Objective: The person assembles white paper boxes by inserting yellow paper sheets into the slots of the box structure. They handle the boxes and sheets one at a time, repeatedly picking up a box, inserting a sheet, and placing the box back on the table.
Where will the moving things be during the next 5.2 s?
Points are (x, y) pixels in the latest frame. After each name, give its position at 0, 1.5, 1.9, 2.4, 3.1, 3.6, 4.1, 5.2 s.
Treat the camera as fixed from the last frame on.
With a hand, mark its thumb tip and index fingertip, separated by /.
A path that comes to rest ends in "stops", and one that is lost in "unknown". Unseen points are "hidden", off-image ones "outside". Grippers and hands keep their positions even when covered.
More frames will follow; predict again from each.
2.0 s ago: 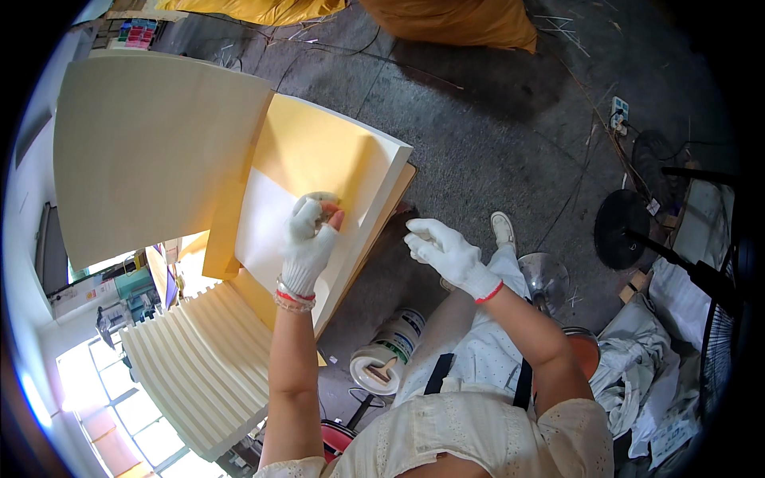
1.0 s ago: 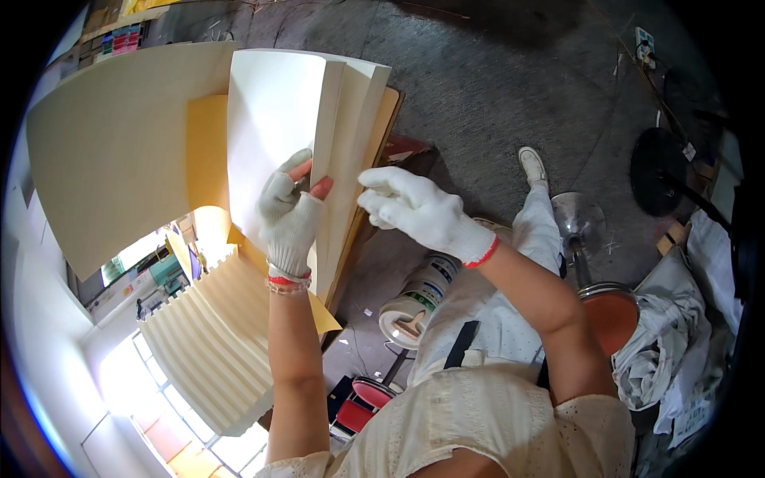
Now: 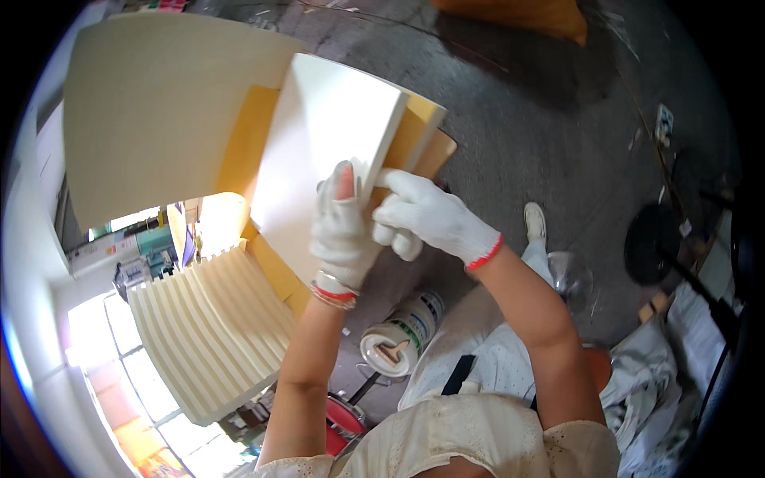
batch of white paper sheets: (325, 155) (59, 271) (100, 368) (171, 376) (174, 381) (164, 376) stops
batch of white paper sheets: (418, 137) (418, 137) (418, 137) (418, 137) (418, 137) (418, 137) (418, 137) (320, 156)
left hand: (370, 204)/(345, 168) (146, 452)/(134, 459) (116, 443)/(100, 445) (200, 414)/(195, 404) (212, 410)/(208, 404) (211, 416)/(205, 409) (315, 309)/(303, 297) (367, 194)/(365, 175)
right hand: (383, 213)/(366, 193) (257, 263)/(240, 251) (133, 361)/(130, 348) (181, 398)/(169, 373) (200, 412)/(183, 402) (208, 391)/(192, 388) (391, 274)/(393, 258) (384, 230)/(383, 206)

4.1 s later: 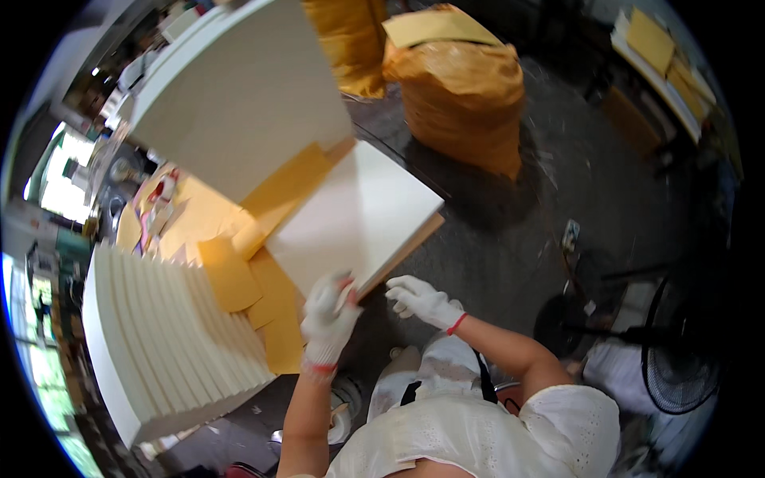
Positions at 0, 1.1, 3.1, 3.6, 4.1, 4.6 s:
batch of white paper sheets: (355, 217) (356, 207) (108, 357) (78, 418) hidden (108, 342)
yellow paper sheet: hidden (408, 212) (369, 183) hidden hidden hidden
left hand: (352, 296)/(347, 283) (384, 238)/(384, 226) (177, 405)/(163, 410) (157, 458)/outside unknown
right hand: (393, 292)/(389, 287) (394, 261)/(387, 251) (376, 217)/(368, 218) (311, 275)/(288, 221) (132, 319)/(114, 295) (118, 359)/(130, 332)

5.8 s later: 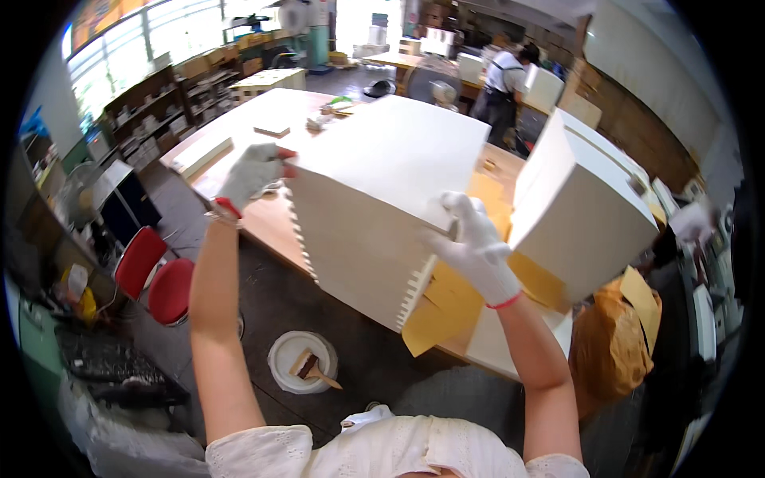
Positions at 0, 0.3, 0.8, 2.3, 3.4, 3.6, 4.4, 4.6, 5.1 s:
batch of white paper sheets: (502, 341) (502, 341) (516, 336) (525, 368) (543, 276) (500, 164) (385, 155) stops
left hand: (284, 166)/(292, 157) (258, 181)/(249, 159) (476, 333)/(468, 315) (466, 361)/(452, 353) (509, 347)/(494, 330) (483, 256)/(462, 231) (274, 178)/(261, 151) (276, 165)/(279, 144) (275, 164)/(277, 146)
right hand: (423, 235)/(443, 199) (501, 289)/(510, 265) (563, 366)/(566, 368) (571, 394)/(568, 385) (610, 317)/(612, 296) (604, 176)/(603, 155) (464, 106)/(466, 98) (485, 113)/(493, 96) (421, 226)/(429, 192)

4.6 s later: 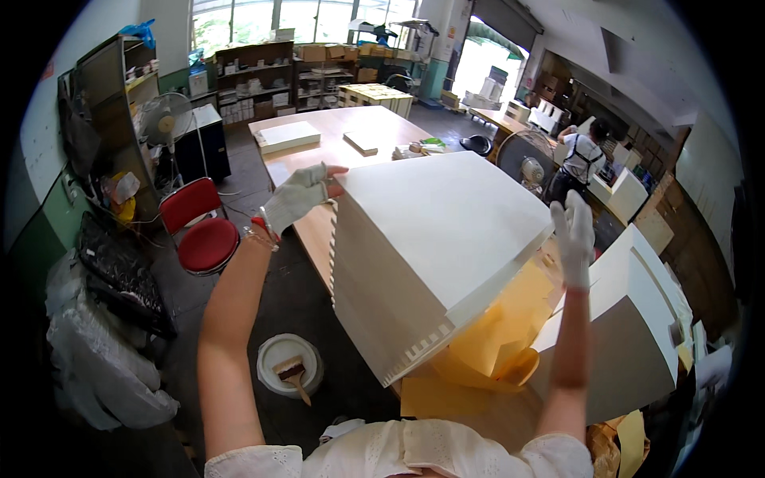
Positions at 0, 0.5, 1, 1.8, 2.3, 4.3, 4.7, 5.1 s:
batch of white paper sheets: (445, 217) (441, 215) (439, 217) (441, 224) (441, 224) (350, 141) (340, 108) (340, 108)
tall staggered stack of white paper: (418, 269) (418, 269) (418, 269) (418, 269) (418, 269) (346, 181) stops
bunch of yellow paper sheets: (496, 341) (496, 341) (496, 341) (496, 341) (496, 341) (496, 341) (496, 341) (481, 279)
left hand: (335, 185)/(347, 166) (335, 183)/(345, 167) (336, 186)/(343, 175) (337, 190)/(349, 168) (328, 237)/(334, 199) (283, 228)/(289, 229) (372, 278)/(370, 263) (412, 276)/(407, 256)
right hand: (558, 213)/(573, 197) (438, 310)/(461, 280) (439, 316)/(460, 290) (442, 325)/(450, 299) (490, 342)/(498, 325) (392, 225)/(385, 229) (444, 250)/(461, 238) (525, 292)/(544, 293)

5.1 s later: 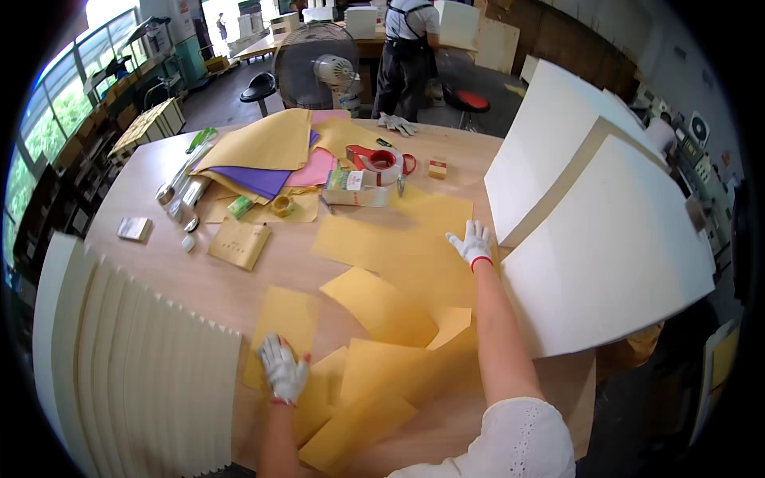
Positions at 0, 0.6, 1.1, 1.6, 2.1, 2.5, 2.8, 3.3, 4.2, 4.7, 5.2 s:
bunch of yellow paper sheets: (388, 317) (364, 409) (410, 436) (447, 399) (427, 416) (403, 435) (390, 439) (517, 438) (643, 411) (678, 332) (659, 279)
orange woven waste sack: (631, 332) (631, 332) (631, 332) (631, 332) (631, 332) (631, 332) (631, 332) (631, 332) (631, 332) (631, 332) (629, 308)
left hand: (307, 355)/(279, 336) (386, 451)/(370, 430) (396, 445)/(389, 436) (362, 313)/(363, 301) (343, 425)/(327, 394) (412, 466)/(397, 451) (372, 465)/(377, 453) (517, 476)/(512, 465) (649, 428)/(655, 406) (649, 318)/(643, 313) (635, 307)/(633, 302)
right hand: (446, 239)/(468, 218) (398, 432)/(392, 425) (438, 454)/(448, 430) (468, 407)/(482, 388) (491, 417)/(499, 398) (434, 472)/(428, 452) (472, 455)/(479, 418) outside/(518, 464) (654, 420)/(655, 408) (692, 329)/(690, 324) (667, 281)/(667, 275)

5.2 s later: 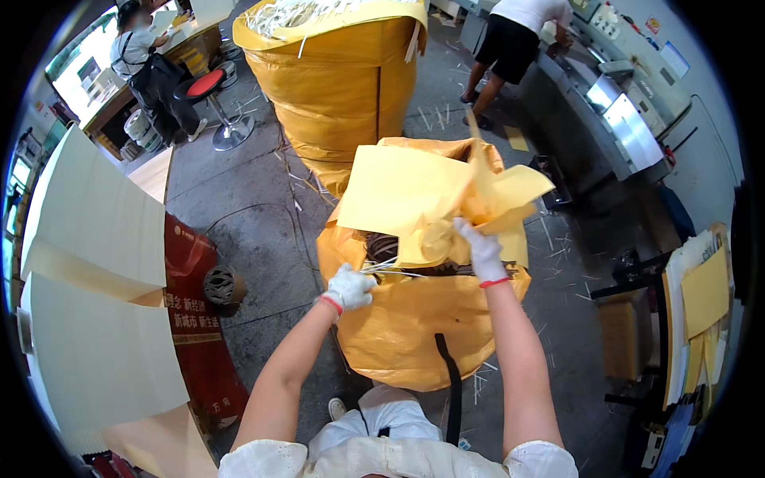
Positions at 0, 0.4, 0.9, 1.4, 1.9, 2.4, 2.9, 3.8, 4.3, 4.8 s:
yellow paper sheet: (144, 456) (144, 456) (144, 456) (144, 456) (144, 456) (144, 456) (144, 456) (173, 434) (336, 352) hidden
orange woven waste sack: (421, 275) (421, 245) (407, 237) (421, 246) stops
left hand: (367, 302)/(367, 291) (405, 317)/(404, 314) (340, 366)/(332, 344) (139, 408)/(105, 428) (152, 409)/(130, 430) (189, 452)/(190, 443) (186, 444)/(186, 437) (177, 451)/(181, 455) (281, 394)/(272, 375) (234, 410)/(214, 400)
right hand: (453, 236)/(456, 220) (405, 318)/(407, 314) (412, 275)/(413, 277) (278, 356)/(272, 341) (232, 352)/(226, 341) (195, 322)/(195, 322) (181, 261)/(186, 263) (211, 422)/(216, 409) (395, 330)/(386, 314) (443, 308)/(447, 308)

